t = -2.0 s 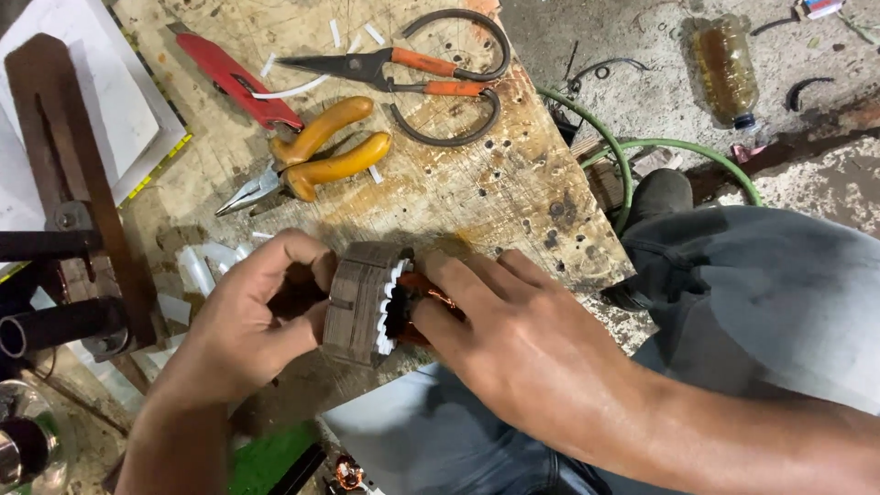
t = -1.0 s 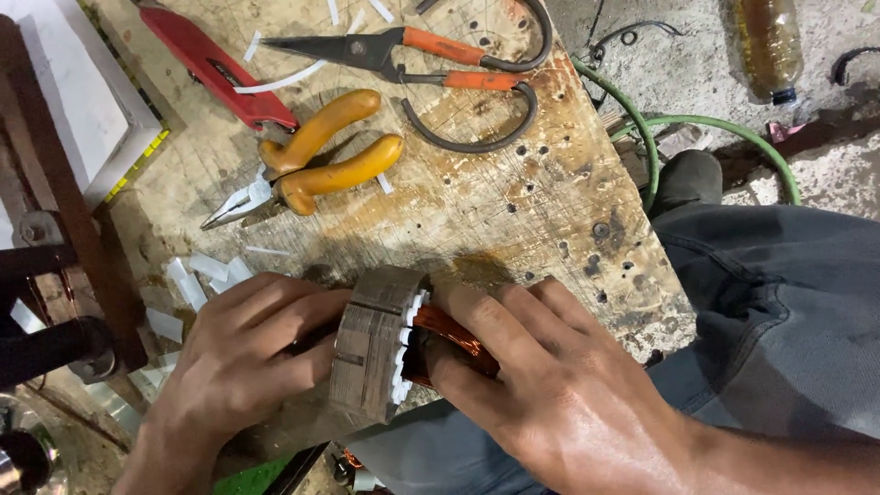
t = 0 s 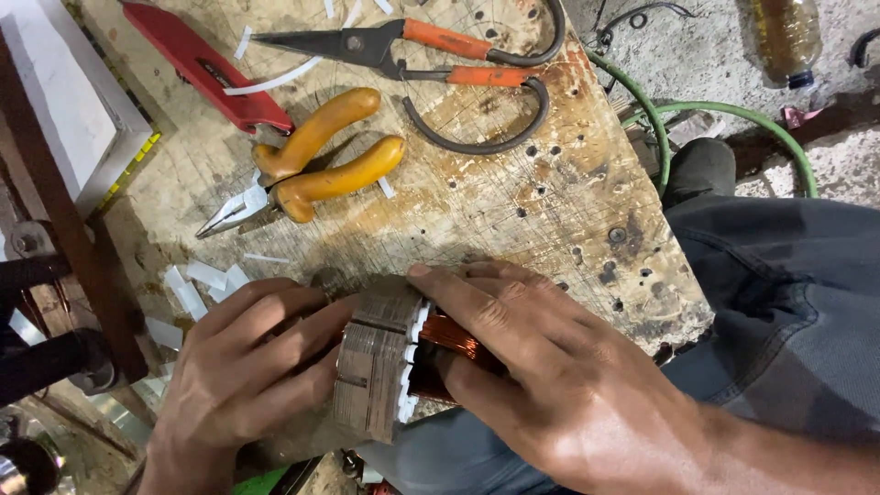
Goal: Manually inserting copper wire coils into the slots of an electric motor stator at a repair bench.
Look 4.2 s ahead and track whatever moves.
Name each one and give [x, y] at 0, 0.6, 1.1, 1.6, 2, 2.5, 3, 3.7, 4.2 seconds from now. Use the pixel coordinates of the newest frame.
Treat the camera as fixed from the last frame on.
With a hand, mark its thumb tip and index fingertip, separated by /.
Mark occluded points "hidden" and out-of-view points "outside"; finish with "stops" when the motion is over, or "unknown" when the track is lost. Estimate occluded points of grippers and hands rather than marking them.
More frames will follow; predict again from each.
left hand: [348, 341]/[342, 346] [352, 332]/[348, 326] [347, 338]/[341, 330] [349, 355]/[345, 348] [360, 349]/[355, 340] [366, 354]/[354, 347] [366, 355]/[351, 347] [368, 358]/[338, 347] [347, 353]/[350, 351]
right hand: [449, 390]/[466, 379] [438, 378]/[475, 384] [450, 380]/[463, 373] [451, 385]/[458, 371] [462, 400]/[419, 343] [456, 386]/[467, 386] [459, 390]/[462, 363] [467, 379]/[455, 340] [479, 396]/[453, 343]

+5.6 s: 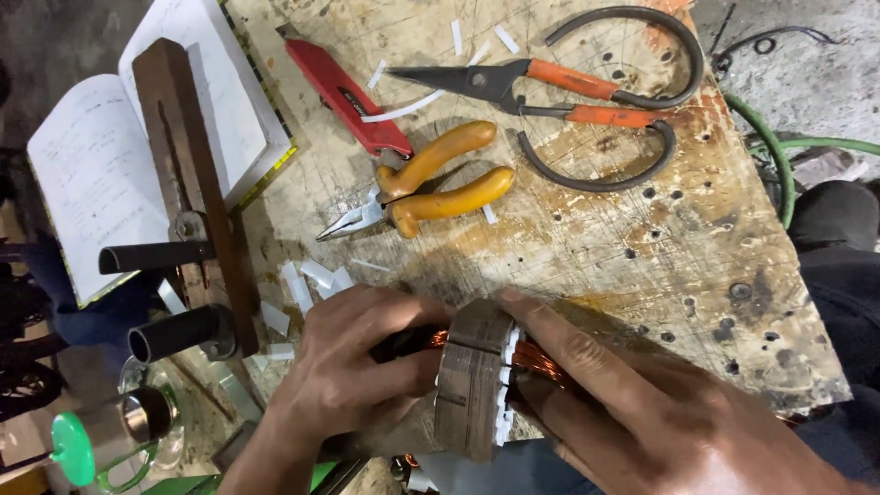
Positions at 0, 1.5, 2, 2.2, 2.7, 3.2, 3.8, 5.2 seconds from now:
left hand: [442, 340]/[431, 361] [447, 359]/[436, 356] [424, 342]/[414, 362] [435, 351]/[436, 345] [439, 361]/[424, 360] [430, 353]/[427, 345] [440, 355]/[421, 363] [432, 357]/[425, 346]
right hand: [543, 446]/[499, 372] [539, 478]/[515, 381] [548, 481]/[507, 381] [551, 467]/[517, 385] [531, 474]/[536, 402] [546, 433]/[510, 355] [547, 435]/[531, 384] [539, 488]/[528, 376]

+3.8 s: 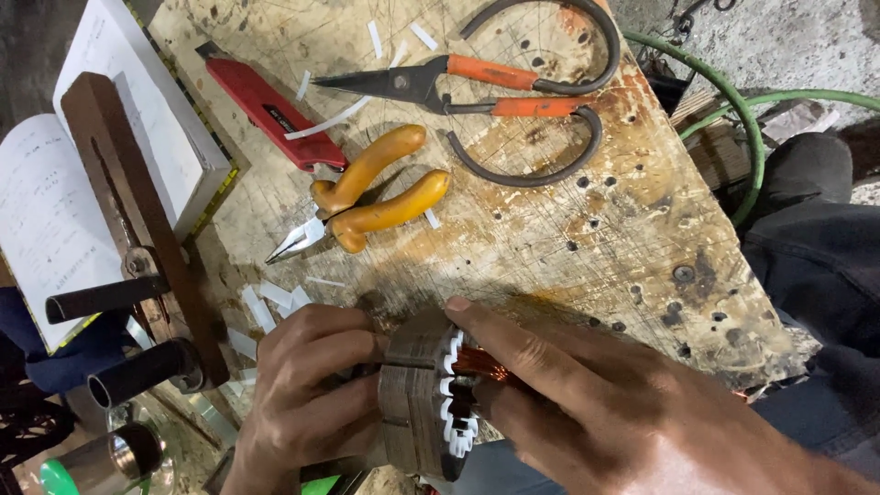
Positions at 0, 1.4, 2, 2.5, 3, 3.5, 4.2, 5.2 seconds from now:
left hand: [394, 373]/[379, 381] [397, 371]/[384, 362] [393, 386]/[388, 367] [395, 370]/[380, 364] [389, 387]/[374, 378] [402, 384]/[392, 362] [398, 401]/[387, 375] [390, 404]/[396, 370]
right hand: [500, 447]/[483, 394] outside/[477, 388] outside/[465, 385] outside/[459, 394] outside/[469, 389] outside/[466, 394] outside/[474, 399] [495, 430]/[475, 400]

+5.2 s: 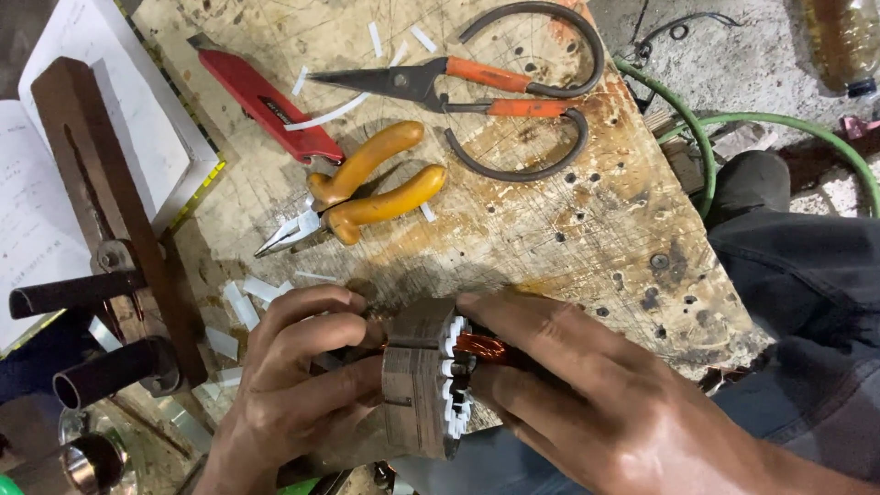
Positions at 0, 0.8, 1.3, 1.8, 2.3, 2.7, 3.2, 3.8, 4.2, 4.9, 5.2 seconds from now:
copper wire coil: [480, 345] [482, 347] [463, 355] [459, 364] [477, 371] [474, 369] [475, 364] [477, 361] [466, 365] stops
left hand: [384, 393]/[392, 358] [395, 389]/[385, 358] [389, 372]/[385, 351] [372, 373]/[371, 368] [390, 350]/[386, 356] [393, 366]/[391, 356] [397, 383]/[379, 381] [391, 422]/[398, 378] [381, 385]/[395, 375] [396, 398]/[377, 415] [410, 389]/[384, 382]
right hand: [495, 404]/[474, 378] [468, 409]/[491, 386] [483, 433]/[472, 366] [483, 450]/[449, 370] [484, 457]/[448, 356] [487, 494]/[471, 388] [500, 435]/[491, 386] [489, 443]/[499, 397] [480, 449]/[467, 388] [490, 493]/[477, 398] [499, 444]/[475, 388]

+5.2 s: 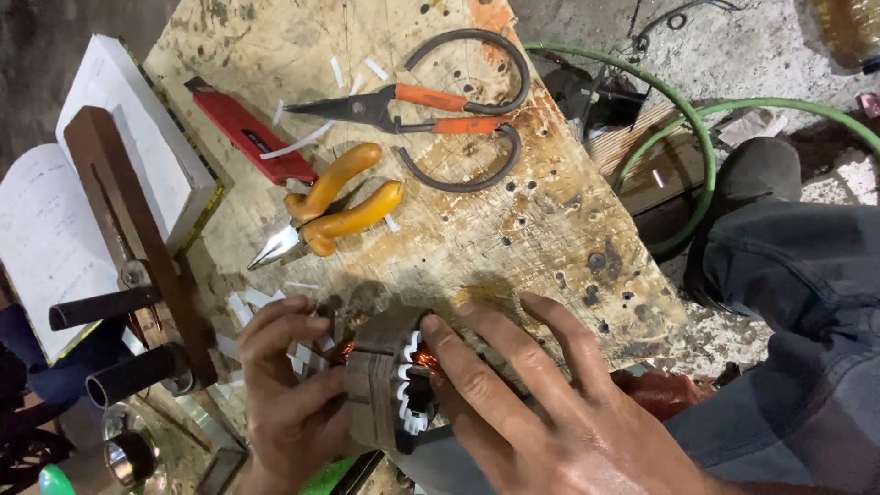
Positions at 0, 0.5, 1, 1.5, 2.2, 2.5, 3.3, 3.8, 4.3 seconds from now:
copper wire coil: [425, 359] [429, 363] [428, 366] [437, 365] [435, 350] [437, 350] [457, 367] [455, 370] [435, 398]
left hand: [383, 378]/[357, 371] [380, 364]/[359, 380] [383, 365]/[362, 368] [393, 371]/[364, 381] [402, 376]/[376, 401] [416, 390]/[354, 409] [376, 376]/[357, 396] [400, 406]/[363, 395] outside/[99, 476]
right hand: [443, 421]/[420, 371] [448, 450]/[435, 389] [449, 416]/[415, 352] [456, 440]/[448, 383] [476, 409]/[450, 386] [479, 401]/[468, 392] [488, 424]/[459, 402] [490, 351]/[452, 314] [430, 370]/[384, 327]

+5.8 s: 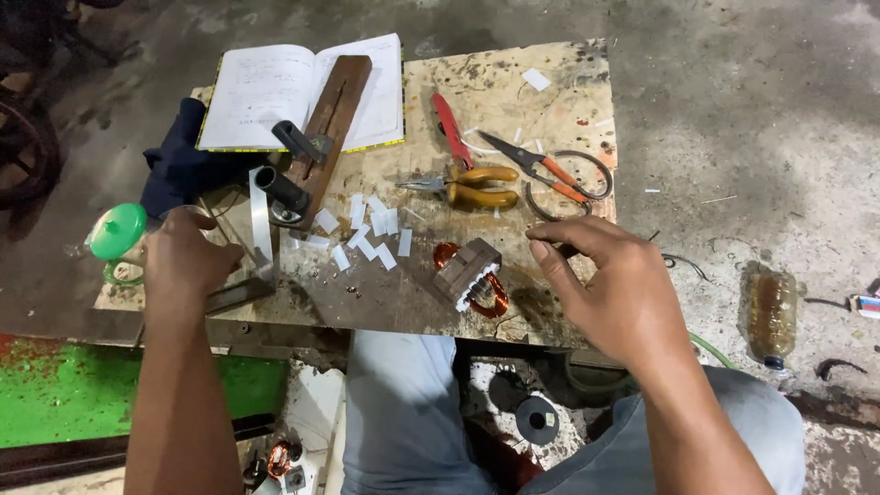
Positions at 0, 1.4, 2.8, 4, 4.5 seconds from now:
flat bamboo stick: [220, 228] [635, 358] [573, 201] [553, 256] [553, 256]
left hand: [237, 255]/[204, 229] [412, 255]/[426, 246] [425, 249]/[436, 253] [446, 275]/[451, 258] [441, 273]/[448, 267]
right hand: [535, 252]/[536, 233] [596, 347]/[610, 345] [575, 301]/[576, 283] [476, 306]/[489, 288] [473, 307]/[493, 297]

